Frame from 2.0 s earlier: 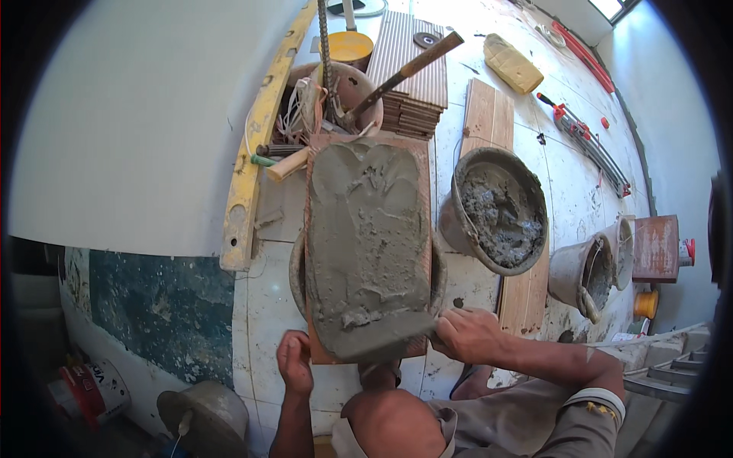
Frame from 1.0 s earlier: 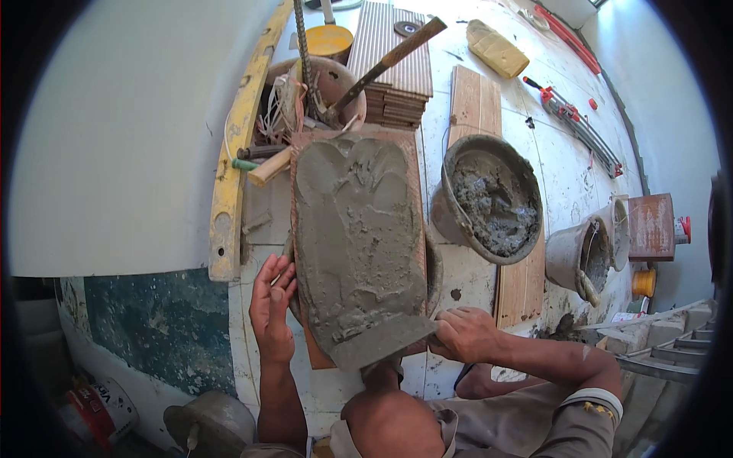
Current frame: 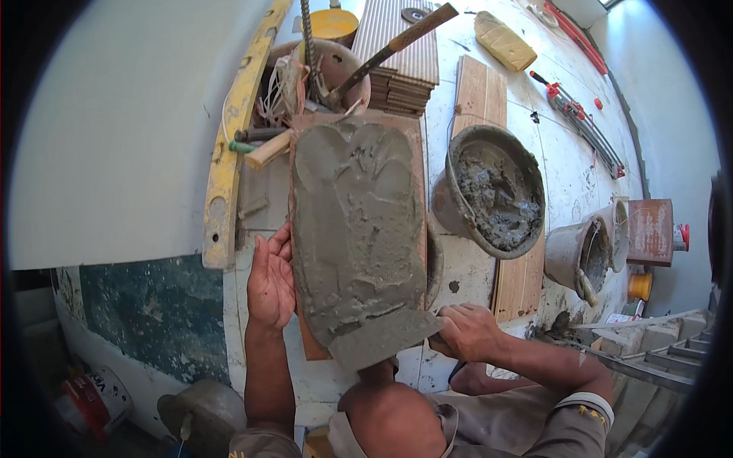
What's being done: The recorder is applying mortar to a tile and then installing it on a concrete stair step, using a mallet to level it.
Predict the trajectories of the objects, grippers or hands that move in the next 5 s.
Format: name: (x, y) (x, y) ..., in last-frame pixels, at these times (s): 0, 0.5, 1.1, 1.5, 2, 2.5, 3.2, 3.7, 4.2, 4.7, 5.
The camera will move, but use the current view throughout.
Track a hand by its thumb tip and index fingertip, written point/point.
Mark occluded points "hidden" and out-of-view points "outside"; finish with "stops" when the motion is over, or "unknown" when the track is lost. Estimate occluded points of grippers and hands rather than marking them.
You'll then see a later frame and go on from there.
wooden-handled trowel: (408, 332) (407, 325) (396, 290) (408, 175) (386, 245) (399, 220) (419, 169) (384, 257) (400, 151) (401, 154) (400, 143)
right hand: (431, 338)/(444, 328) (437, 338)/(450, 328) (431, 314)/(445, 301) (433, 209)/(444, 212) (426, 270)/(438, 255) (434, 247)/(447, 257) (449, 211)/(458, 206) (417, 284)/(430, 272) (426, 186)/(442, 180) (424, 194)/(439, 186) (426, 188)/(447, 180)

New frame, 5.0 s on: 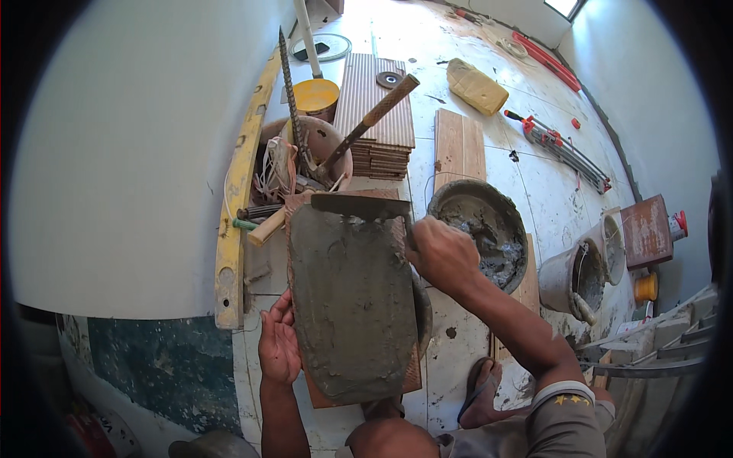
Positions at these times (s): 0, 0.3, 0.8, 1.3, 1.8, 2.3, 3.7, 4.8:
wood-look tile with mortar on its back: (352, 300) (350, 298) (350, 298) (350, 295) (351, 296) (351, 297) (376, 288) (347, 306)
wooden-handled trowel: (383, 210) (380, 262) (394, 294) (411, 320) (491, 255) (464, 236) (504, 275) hidden
left hand: (259, 309)/(291, 288) (258, 310)/(290, 289) (258, 310)/(290, 288) (261, 307)/(292, 288) (264, 304)/(293, 288) (263, 312)/(286, 291) (281, 373)/(296, 360) (286, 397)/(297, 389)
right hand: (409, 247)/(427, 238) (406, 284)/(424, 281) (415, 312)/(434, 318) (450, 354)/(464, 340) (514, 275)/(516, 272) (465, 251)/(467, 231) (449, 197)/(447, 188) (420, 219)/(413, 206)

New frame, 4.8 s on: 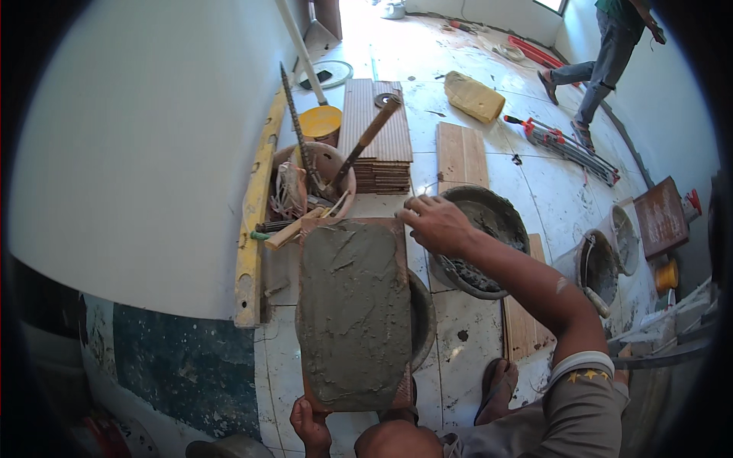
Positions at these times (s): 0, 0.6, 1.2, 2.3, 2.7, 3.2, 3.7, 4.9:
wooden-handled trowel: hidden (496, 255) (500, 236) (502, 236) (498, 244) (512, 260) (417, 363) (378, 355)
left hand: (299, 403)/(310, 396) (278, 384)/(294, 372) (278, 388)/(294, 372) (266, 389)/(289, 371) (273, 391)/(291, 374) (277, 388)/(297, 370) (280, 386)/(300, 367) (281, 388)/(303, 366)
right hand: (413, 228)/(405, 216) (514, 286)/(517, 270) (515, 257)/(526, 252) (515, 257)/(528, 258) (521, 258)/(528, 273) (553, 317)/(555, 297) (454, 389)/(454, 368) (432, 376)/(438, 355)

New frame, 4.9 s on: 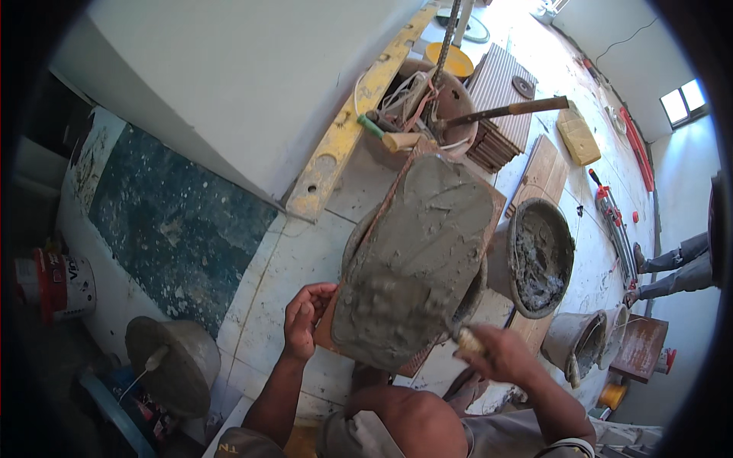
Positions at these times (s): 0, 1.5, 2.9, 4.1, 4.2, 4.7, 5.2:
wooden-handled trowel: (426, 315) (441, 316) (408, 335) (416, 338) (426, 331) (422, 342) (474, 252)
left hand: (304, 303)/(331, 286) (293, 286)/(332, 279) (333, 293)/(330, 268) (287, 288)/(327, 279) (284, 290)/(322, 281) (279, 286)/(318, 277) (272, 286)/(311, 277)
right hand: (458, 360)/(470, 342) (461, 360)/(473, 343) (448, 370)/(460, 364) (449, 385)/(465, 360) (459, 378)/(475, 354) (461, 384)/(468, 367) (495, 307)/(500, 301)

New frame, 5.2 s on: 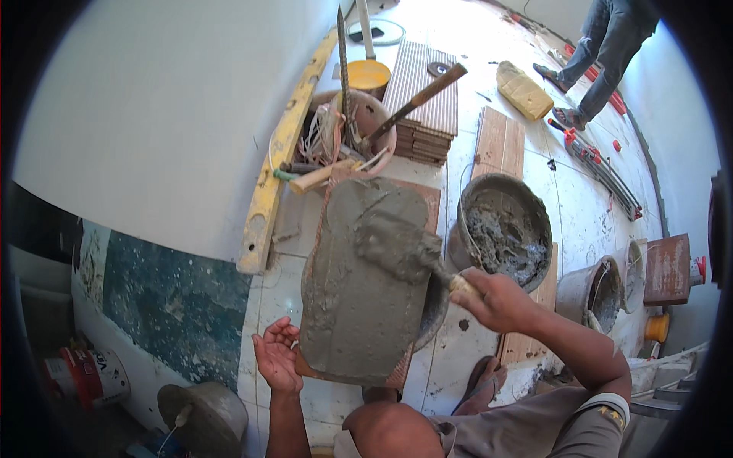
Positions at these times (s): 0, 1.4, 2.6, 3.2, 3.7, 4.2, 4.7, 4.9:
wooden-handled trowel: (417, 254) (394, 357) (455, 239) (419, 360) (429, 278) (550, 228) hidden hidden
left hand: (249, 336)/(283, 320) (334, 227)/(321, 149) (279, 325)/(301, 314) (274, 327)/(303, 317) (272, 327)/(301, 316) (271, 331)/(302, 322) (278, 365)/(302, 353) (286, 371)/(303, 359)
right hand: (454, 301)/(464, 292) (437, 381)/(444, 368) (478, 259)/(472, 281) (453, 376)/(465, 365) (467, 317)/(477, 303) (572, 269)/(583, 249) (464, 214)/(464, 205) (435, 194)/(426, 181)

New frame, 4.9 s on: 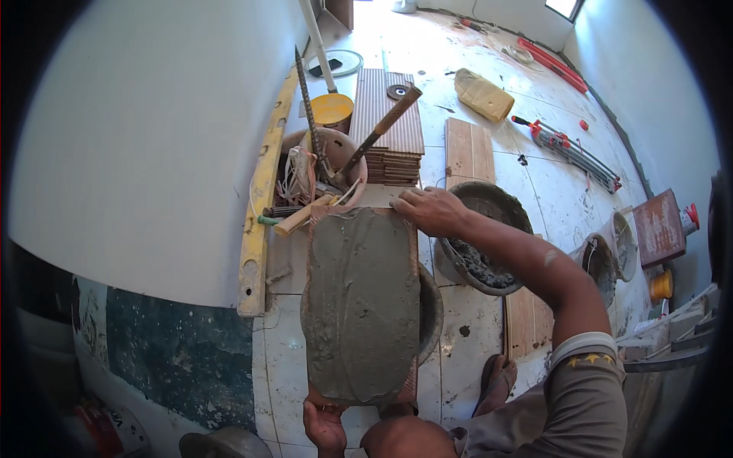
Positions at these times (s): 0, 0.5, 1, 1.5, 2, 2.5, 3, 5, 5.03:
wood-look tile with mortar on its back: (363, 307) (383, 286) (453, 247) (515, 267) (594, 356) (589, 442) (611, 421) (624, 396) (624, 395)
left hand: (300, 404)/(314, 391) (303, 378)/(316, 365) (327, 284)/(344, 277) (384, 231)/(409, 234) (544, 247)/(552, 272) (613, 367)/(603, 380) (617, 362)/(613, 372) (634, 335)/(617, 354) (635, 334)/(618, 354)
right hand: (410, 213)/(399, 203) (441, 193)/(434, 183) (557, 210)/(561, 204) (616, 280)/(625, 273) (621, 417)/(635, 410) unknown

